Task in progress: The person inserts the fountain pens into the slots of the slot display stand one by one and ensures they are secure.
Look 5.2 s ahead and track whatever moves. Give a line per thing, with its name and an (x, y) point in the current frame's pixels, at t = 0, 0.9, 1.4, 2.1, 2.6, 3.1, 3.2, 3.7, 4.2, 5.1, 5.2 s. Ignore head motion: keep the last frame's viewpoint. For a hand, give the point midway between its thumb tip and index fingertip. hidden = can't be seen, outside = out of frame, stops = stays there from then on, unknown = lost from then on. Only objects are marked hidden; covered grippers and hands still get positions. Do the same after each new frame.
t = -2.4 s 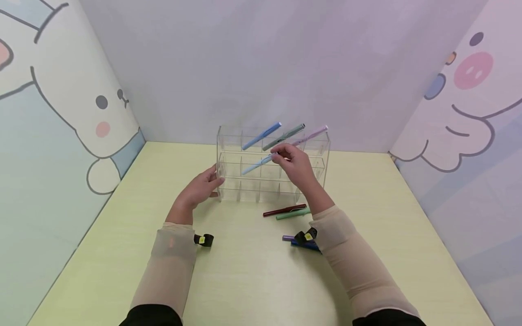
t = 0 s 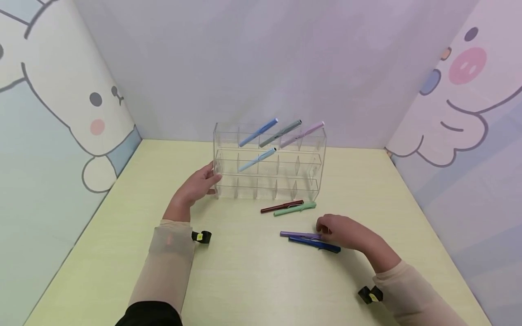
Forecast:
purple fountain pen: (305, 235) (304, 230) (312, 197) (316, 149) (307, 147) (294, 152) (292, 154) (281, 159) stops
right hand: (322, 237) (320, 230) (321, 192) (334, 138) (323, 135) (308, 142) (305, 144) (296, 151) (293, 152) (333, 165) (335, 178)

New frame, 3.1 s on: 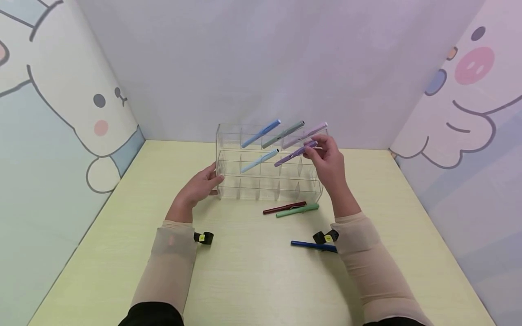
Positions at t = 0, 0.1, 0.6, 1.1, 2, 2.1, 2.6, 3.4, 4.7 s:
purple fountain pen: (297, 153) (294, 155) (284, 160) stops
dark blue fountain pen: (316, 246) (316, 246) (316, 246) (316, 246) (316, 246) (316, 246) (316, 246) (315, 232) (324, 152)
right hand: (311, 143) (308, 145) (299, 152) (296, 154) (336, 167) (338, 179) (335, 242) (331, 231) (343, 140)

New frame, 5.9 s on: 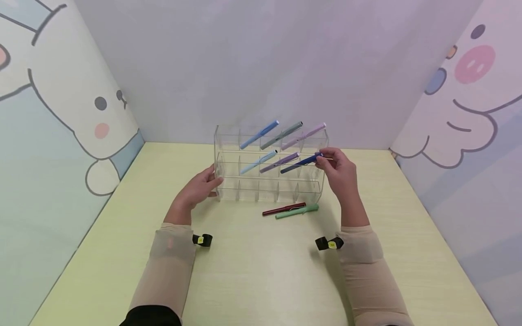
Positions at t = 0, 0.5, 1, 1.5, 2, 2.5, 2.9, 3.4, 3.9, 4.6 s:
mint green fountain pen: (297, 212) (297, 212) (297, 212) (297, 211) (299, 211) (305, 205) (307, 193) (293, 176) (274, 179) (264, 186)
right hand: (320, 154) (322, 153) (332, 177) (316, 211) (322, 213) (326, 201) (328, 185) (315, 169) (287, 174) (275, 182)

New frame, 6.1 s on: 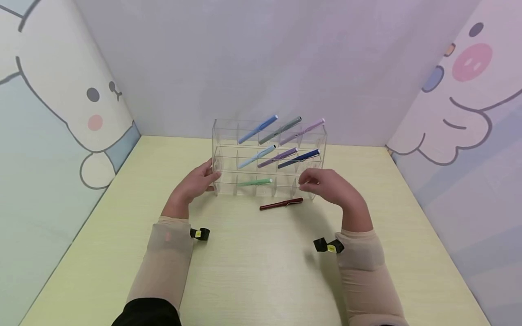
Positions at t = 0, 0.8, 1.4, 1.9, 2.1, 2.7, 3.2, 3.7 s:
dark red fountain pen: (281, 204) (281, 202) (282, 201) (297, 194) (300, 179) (289, 181) stops
right hand: (299, 186) (296, 210) (303, 206) (309, 186) (315, 175) (302, 178) (294, 182) (298, 182)

